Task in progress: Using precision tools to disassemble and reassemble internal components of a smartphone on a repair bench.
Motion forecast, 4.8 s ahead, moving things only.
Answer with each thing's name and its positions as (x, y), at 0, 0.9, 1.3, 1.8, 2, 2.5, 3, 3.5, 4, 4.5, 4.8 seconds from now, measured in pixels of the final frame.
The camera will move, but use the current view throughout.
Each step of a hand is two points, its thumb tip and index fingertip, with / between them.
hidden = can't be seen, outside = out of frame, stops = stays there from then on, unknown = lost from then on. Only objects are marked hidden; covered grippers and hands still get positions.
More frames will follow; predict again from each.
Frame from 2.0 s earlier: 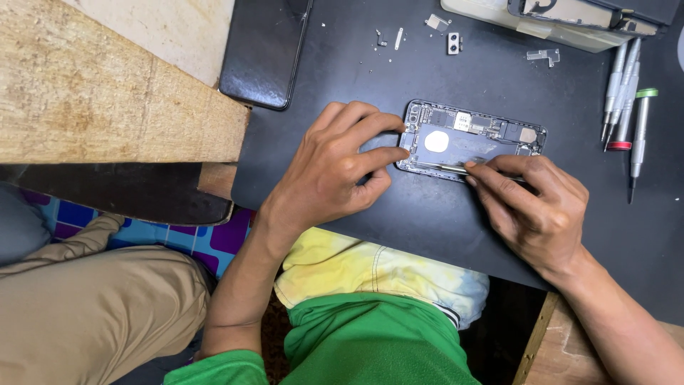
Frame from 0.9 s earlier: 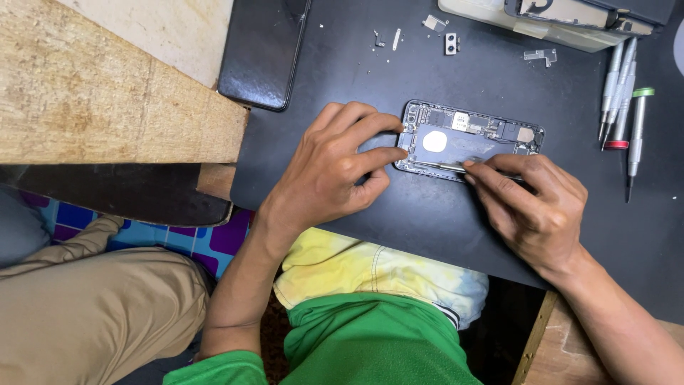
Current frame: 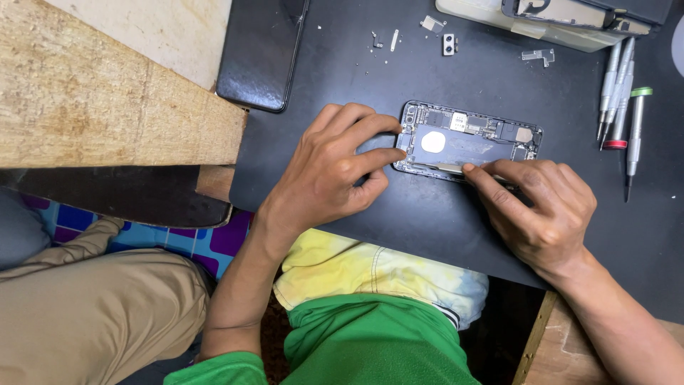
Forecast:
left hand: (378, 164)/(400, 153) (385, 176)/(402, 160) (384, 179)/(405, 162) stops

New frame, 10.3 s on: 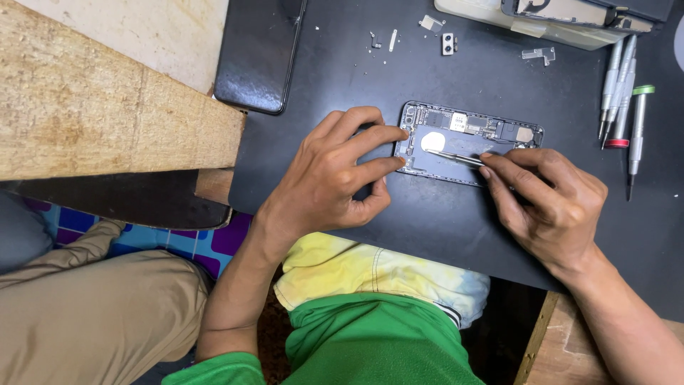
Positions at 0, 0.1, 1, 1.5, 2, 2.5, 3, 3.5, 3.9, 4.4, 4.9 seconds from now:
metal tweezers: (469, 160) (469, 160) (462, 139) (460, 136) (460, 139) (463, 137) outside (668, 120) stops
green-capped precision screwdriver: (637, 139) (637, 139) (637, 139) (637, 139) (637, 139) (637, 139) (637, 139) (664, 132) (667, 122) (477, 75) (467, 89)
left hand: (382, 177)/(398, 164) (382, 177)/(398, 164) (378, 175)/(392, 164) (379, 178)/(395, 163) (378, 177)/(393, 164) (377, 176)/(392, 164) (392, 177)/(413, 159) (402, 175)/(426, 160) (399, 171)/(418, 156) (374, 172)/(390, 161) (374, 173)/(390, 159)
right hand: (489, 166)/(490, 153) (490, 166)/(491, 153) (481, 148)/(480, 131) (479, 145)/(477, 130) (478, 147)/(476, 132) (482, 146)/(482, 130) outside (648, 165)/(662, 152) (611, 155)/(645, 132) (452, 100)/(546, 19) (444, 107)/(515, 54)

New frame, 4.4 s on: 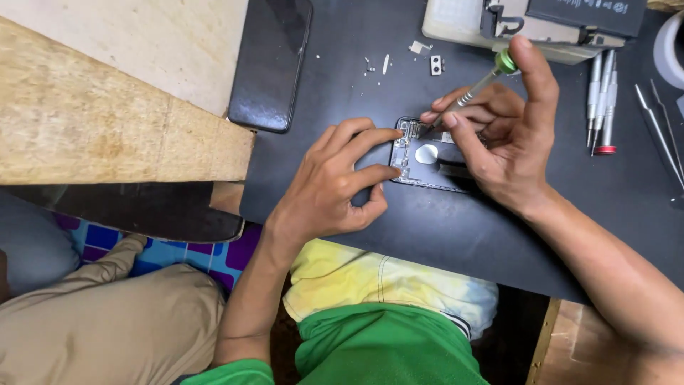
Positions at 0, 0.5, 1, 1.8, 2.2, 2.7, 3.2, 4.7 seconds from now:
green-capped precision screwdriver: (466, 97) (458, 110) (456, 112) (456, 113) (454, 114) (453, 119) (452, 121) (431, 124)
right hand: (449, 119)/(521, 49) (441, 126)/(497, 79) (440, 128)/(495, 81) (440, 129)/(494, 83) (438, 131)/(492, 83) (436, 135)/(491, 91) (434, 137)/(488, 95) (423, 143)/(450, 98)

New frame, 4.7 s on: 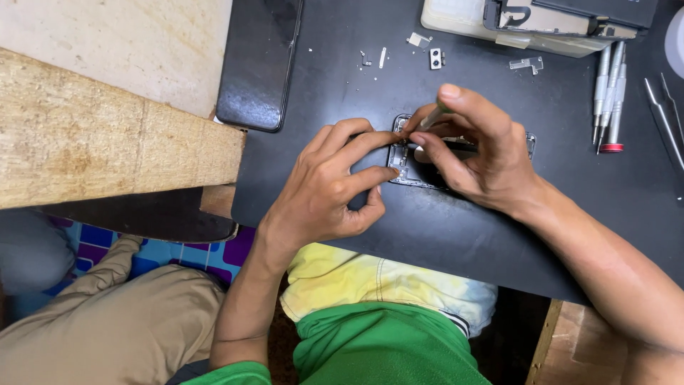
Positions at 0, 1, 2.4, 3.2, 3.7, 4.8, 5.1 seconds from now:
green-capped precision screwdriver: (429, 120) (442, 113) (429, 125) (428, 122) (428, 123) (429, 114) (430, 118)
right hand: (420, 138)/(450, 92) (425, 131)/(476, 82) (419, 143)/(445, 104) (420, 142)/(443, 103) (419, 140)/(443, 104) (421, 135)/(449, 86) (424, 139)/(452, 92)

